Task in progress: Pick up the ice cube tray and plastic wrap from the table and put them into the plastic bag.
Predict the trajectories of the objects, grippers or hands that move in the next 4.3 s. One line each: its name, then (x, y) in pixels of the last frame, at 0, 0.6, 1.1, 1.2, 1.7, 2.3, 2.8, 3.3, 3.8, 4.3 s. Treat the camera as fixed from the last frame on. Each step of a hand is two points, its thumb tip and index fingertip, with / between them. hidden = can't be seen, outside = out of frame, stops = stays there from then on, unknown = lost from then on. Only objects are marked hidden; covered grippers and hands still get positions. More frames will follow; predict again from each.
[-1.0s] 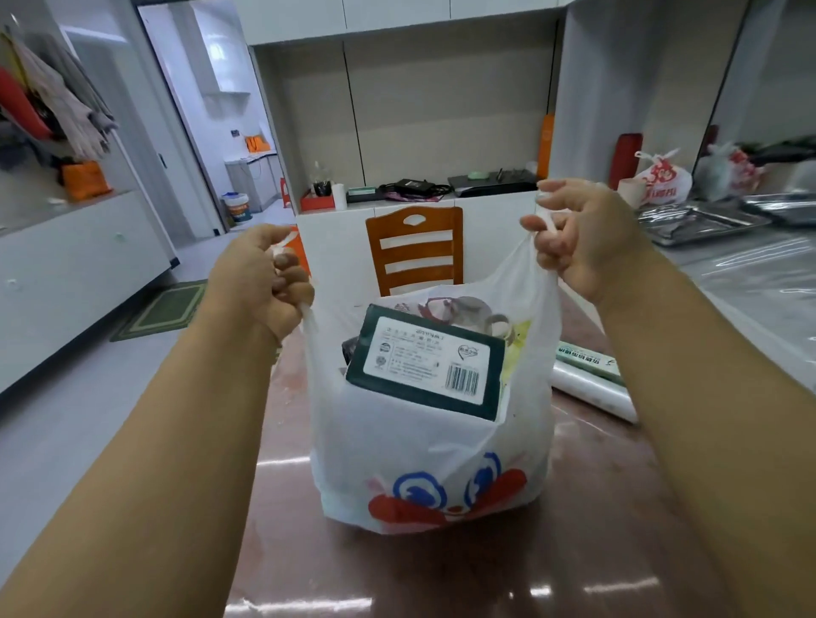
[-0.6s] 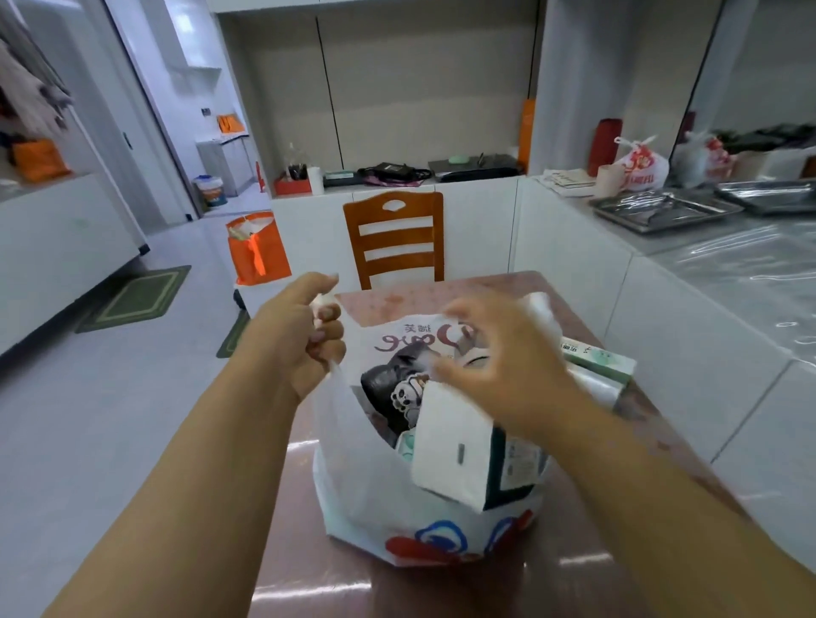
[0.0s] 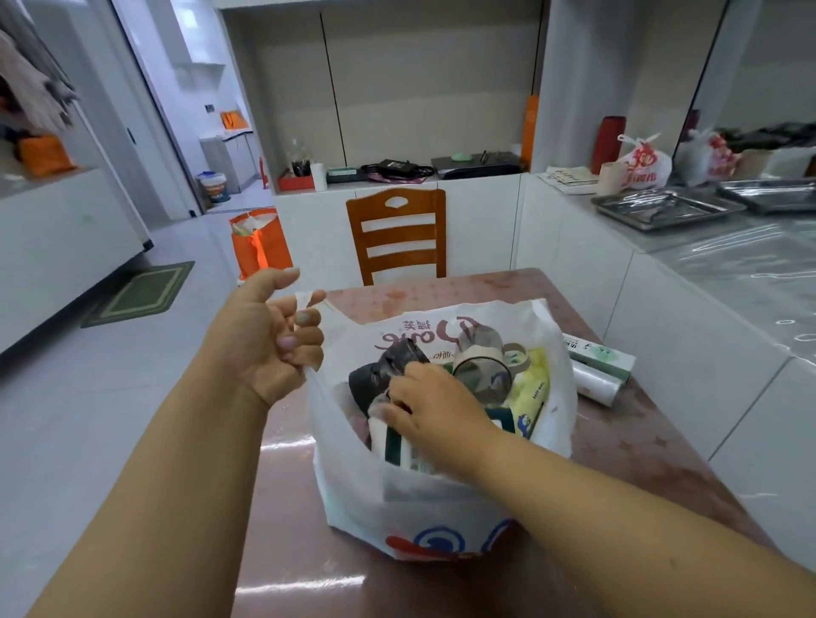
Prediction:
white plastic bag with cartoon face: (427, 478) (451, 440) (451, 440) (451, 440) (451, 440) (451, 440) (426, 461) (427, 463) (423, 461) (427, 407)
dark green tissue pack with white label: (433, 440) (455, 430) stops
plastic wrap roll and long green box: (597, 368) (597, 368) (536, 339) (539, 346) (507, 308) (503, 117) (423, 256) (439, 352) (454, 351) (454, 351)
left hand: (304, 275)/(331, 295) (350, 209)/(357, 257) (431, 250)/(433, 277) (445, 254)/(445, 280) (457, 261)/(456, 282) (415, 291)/(367, 284) (306, 280)/(339, 303) (253, 271)/(305, 301) (315, 259)/(336, 285) (301, 190)/(314, 208)
right hand: (371, 402)/(401, 414) (562, 196)/(554, 227) (516, 328)/(536, 317) (516, 361)/(535, 318) (496, 331)/(508, 281) (489, 71)/(477, 59) (418, 312)/(405, 191) (461, 396)/(405, 306) (557, 291)/(595, 294) (562, 129)/(560, 126)

